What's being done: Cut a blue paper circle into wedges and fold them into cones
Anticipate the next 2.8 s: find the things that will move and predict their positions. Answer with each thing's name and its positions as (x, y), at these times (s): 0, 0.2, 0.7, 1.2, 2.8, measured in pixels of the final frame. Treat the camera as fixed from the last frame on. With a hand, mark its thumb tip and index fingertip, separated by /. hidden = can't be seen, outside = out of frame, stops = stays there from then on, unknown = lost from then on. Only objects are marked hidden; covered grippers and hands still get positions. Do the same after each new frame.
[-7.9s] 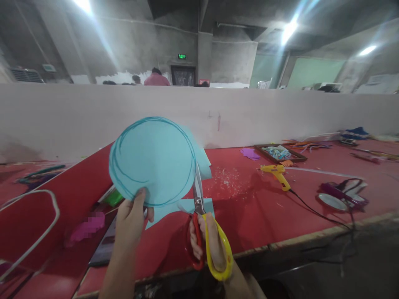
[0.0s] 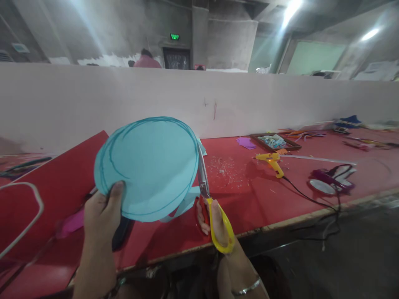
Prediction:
red and yellow scissors: (206, 198) (206, 197) (209, 196) (209, 197) (202, 207)
curved blue paper offcut: (189, 199) (188, 200) (189, 201) (188, 203) (173, 200)
right hand: (213, 200)/(197, 211) (211, 201)/(197, 210) (214, 200)/(202, 211) (214, 198)/(205, 213) (219, 206)/(202, 233)

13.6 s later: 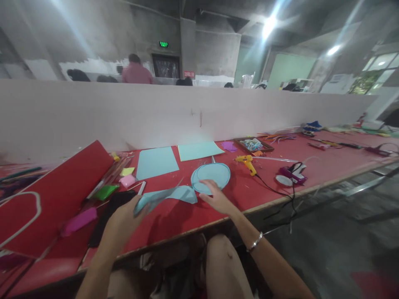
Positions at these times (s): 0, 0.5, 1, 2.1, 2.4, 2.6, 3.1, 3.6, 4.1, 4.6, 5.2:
curved blue paper offcut: (165, 198) (154, 183) (162, 181) (151, 200) (141, 205) (162, 193) (172, 179) (168, 174) (168, 184) (165, 192) (169, 176)
left hand: (147, 202)/(145, 208) (137, 183)/(137, 184) (155, 175)/(151, 154) (166, 164)/(151, 171) (143, 155)/(137, 166) (149, 147)/(149, 160) (143, 128)/(156, 142) (143, 133)/(158, 129) (187, 191)/(184, 190) (174, 179)/(183, 181) (174, 179)/(167, 186)
right hand: (200, 194)/(199, 182) (185, 191)/(183, 189) (162, 168)/(163, 170) (173, 160)/(179, 162) (195, 140)/(199, 144) (188, 141)/(190, 145) (149, 146)/(152, 150) (151, 142)/(153, 146) (153, 135)/(155, 141) (174, 154)/(176, 151) (182, 157)/(186, 151)

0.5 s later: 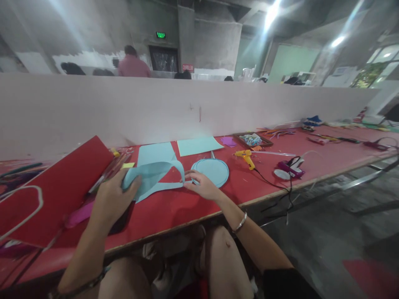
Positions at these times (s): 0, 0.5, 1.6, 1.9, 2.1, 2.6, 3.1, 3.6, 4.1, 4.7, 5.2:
curved blue paper offcut: (153, 177) (161, 174) (151, 192) (141, 198) (161, 186) (170, 172) (167, 167) (167, 178) (164, 185) (168, 170) (169, 178)
left hand: (136, 176)/(136, 178) (154, 168)/(149, 148) (165, 157)/(149, 164) (141, 149)/(135, 160) (147, 141)/(147, 154) (140, 122)/(153, 136) (141, 127)/(155, 123) (185, 184)/(183, 183) (173, 172)/(182, 175) (172, 173)/(166, 180) (166, 174)/(164, 181)
right hand: (184, 184)/(181, 182) (161, 162)/(162, 164) (171, 154)/(178, 155) (193, 134)/(197, 138) (185, 135)/(188, 139) (147, 139)/(150, 144) (149, 136)/(151, 140) (151, 129)/(152, 135) (172, 148)/(175, 145) (181, 151)/(184, 145) (169, 176)/(166, 173)

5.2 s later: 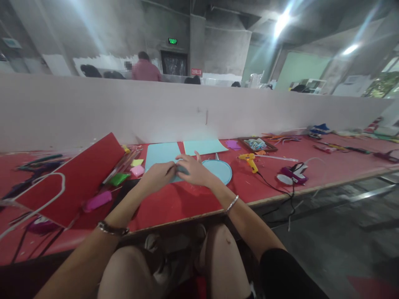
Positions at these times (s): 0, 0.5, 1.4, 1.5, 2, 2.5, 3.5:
curved blue paper offcut: (178, 174) (175, 188) (176, 180) (176, 180) (171, 172) (174, 171) (165, 166)
left hand: (176, 169)/(173, 176) (176, 174)/(169, 184) (181, 171)/(178, 171) (181, 171)/(177, 171) (168, 164)/(166, 164) unknown
right hand: (177, 171)/(175, 168) (177, 183)/(181, 185) (180, 157)/(182, 164) (181, 157)/(182, 163) (180, 159)/(173, 159) (162, 182)/(155, 185) (173, 173)/(173, 178)

